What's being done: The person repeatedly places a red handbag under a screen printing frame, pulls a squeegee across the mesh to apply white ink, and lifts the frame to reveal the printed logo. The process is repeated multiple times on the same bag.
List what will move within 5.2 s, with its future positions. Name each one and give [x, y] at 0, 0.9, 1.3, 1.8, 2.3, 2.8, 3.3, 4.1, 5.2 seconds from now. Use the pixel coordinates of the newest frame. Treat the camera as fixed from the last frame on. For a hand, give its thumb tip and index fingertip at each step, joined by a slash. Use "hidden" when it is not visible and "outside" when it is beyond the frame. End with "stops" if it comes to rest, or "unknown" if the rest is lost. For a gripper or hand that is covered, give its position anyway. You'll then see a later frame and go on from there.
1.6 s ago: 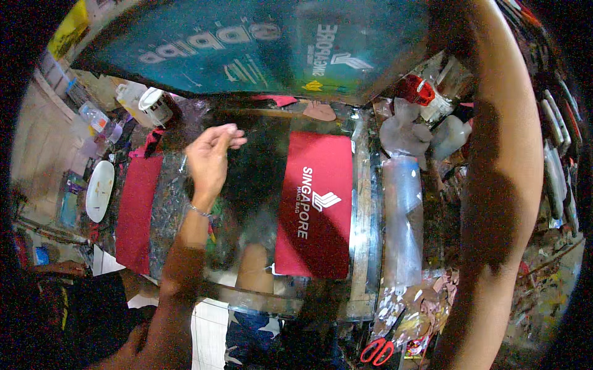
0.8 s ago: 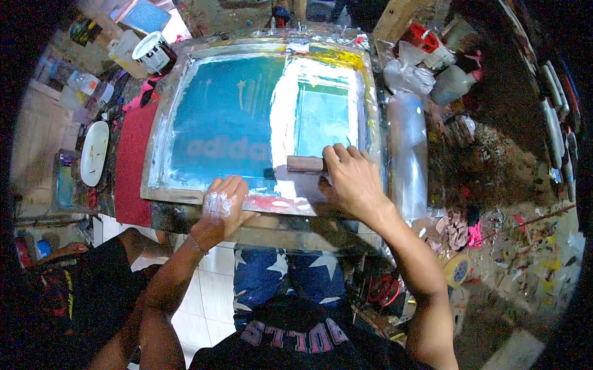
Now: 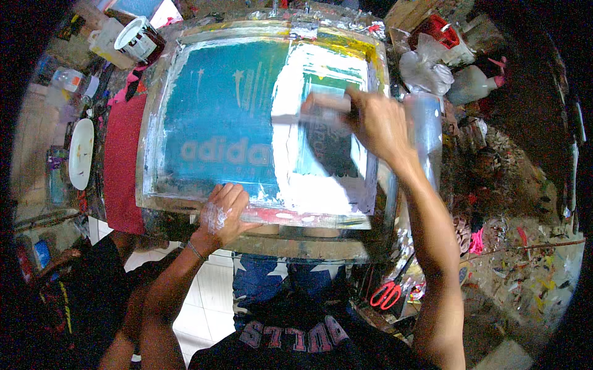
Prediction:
screen printing frame with teal mesh: [264, 118] [264, 122] [262, 120] [264, 120] [263, 123] outside outside outside [178, 16]
wooden squeegee: [329, 107] [323, 97] [325, 72] [315, 189] [322, 188] hidden hidden hidden hidden
right hand: [346, 116]/[354, 105] [339, 101]/[340, 96] [338, 79]/[343, 71] [333, 186]/[328, 172] [336, 204]/[342, 185] unknown

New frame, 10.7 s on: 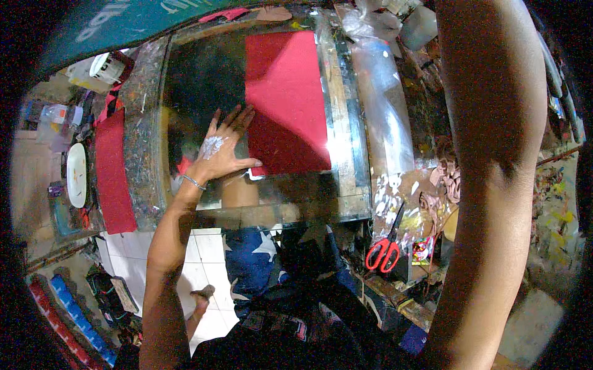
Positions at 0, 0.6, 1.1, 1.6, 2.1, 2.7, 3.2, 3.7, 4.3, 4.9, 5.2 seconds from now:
screen printing frame with teal mesh: hidden hidden [194, 87] [220, 103] [224, 103] stops
wooden squeegee: hidden hidden [262, 106] [275, 115] [282, 98] [275, 60] [274, 41] [249, 83] [284, 131] [276, 28] [279, 46]
red fabric bag: [287, 104] [288, 103] [276, 172] hidden hidden hidden hidden hidden hidden hidden hidden
left hand: [257, 166]/[247, 115] [258, 166]/[251, 114] [175, 171]/[160, 136] [230, 190]/[210, 171] [230, 193]/[212, 173] [230, 197]/[210, 181] [232, 197]/[212, 178] [230, 198]/[211, 177] [232, 192]/[210, 172] [229, 196]/[208, 180] [229, 196]/[209, 179]

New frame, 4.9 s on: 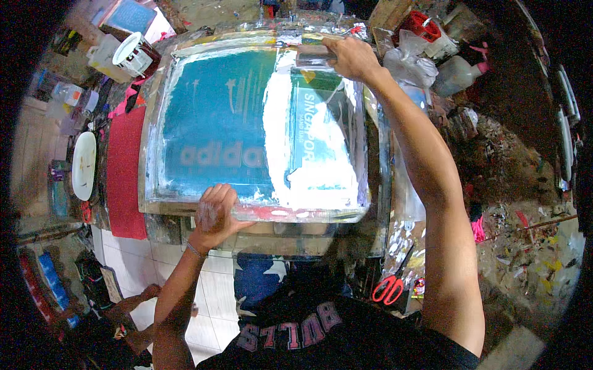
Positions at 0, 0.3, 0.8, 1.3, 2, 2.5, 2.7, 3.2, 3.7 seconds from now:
wooden squeegee: [320, 55] [320, 75] [321, 164] [316, 159] [318, 82] [311, 106] [309, 175] [312, 59] [313, 174]
right hand: [330, 56]/[327, 49] [333, 82]/[334, 69] [339, 166]/[338, 158] [336, 163]/[334, 154] [333, 88]/[330, 77] [326, 103]/[323, 98] [327, 170]/[321, 159] [325, 64]/[323, 56] [327, 169]/[322, 161]

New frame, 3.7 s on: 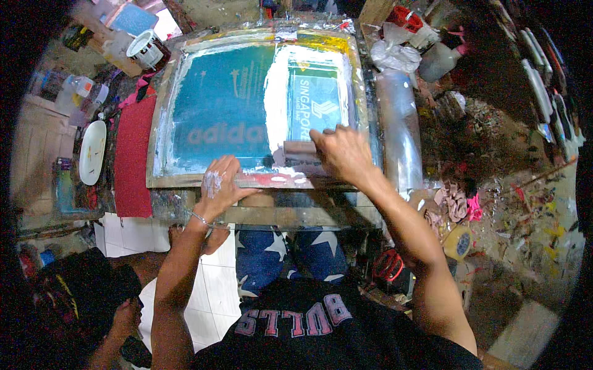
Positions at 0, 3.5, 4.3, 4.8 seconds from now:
red fabric bag: [132, 157] [313, 119] [318, 117] hidden
left hand: [254, 190]/[236, 173] [285, 164]/[282, 117] [283, 149]/[273, 97] [249, 186]/[245, 165]

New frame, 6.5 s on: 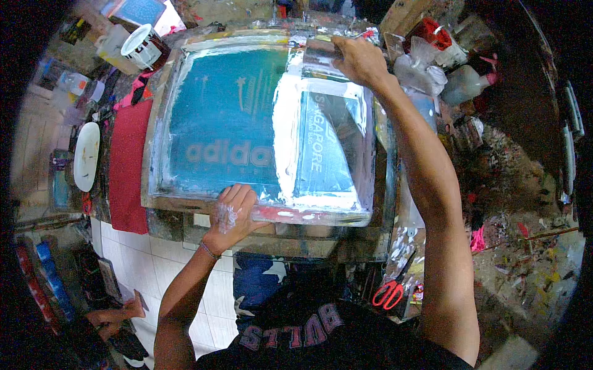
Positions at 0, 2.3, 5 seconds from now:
screen printing frame with teal mesh: [264, 122] [304, 6] hidden
red fabric bag: hidden [329, 135] [144, 202]
red fabric bag: [128, 166] [128, 166] [321, 134]
left hand: [264, 223]/[252, 202] [286, 85]/[287, 74] [282, 195]/[286, 145]

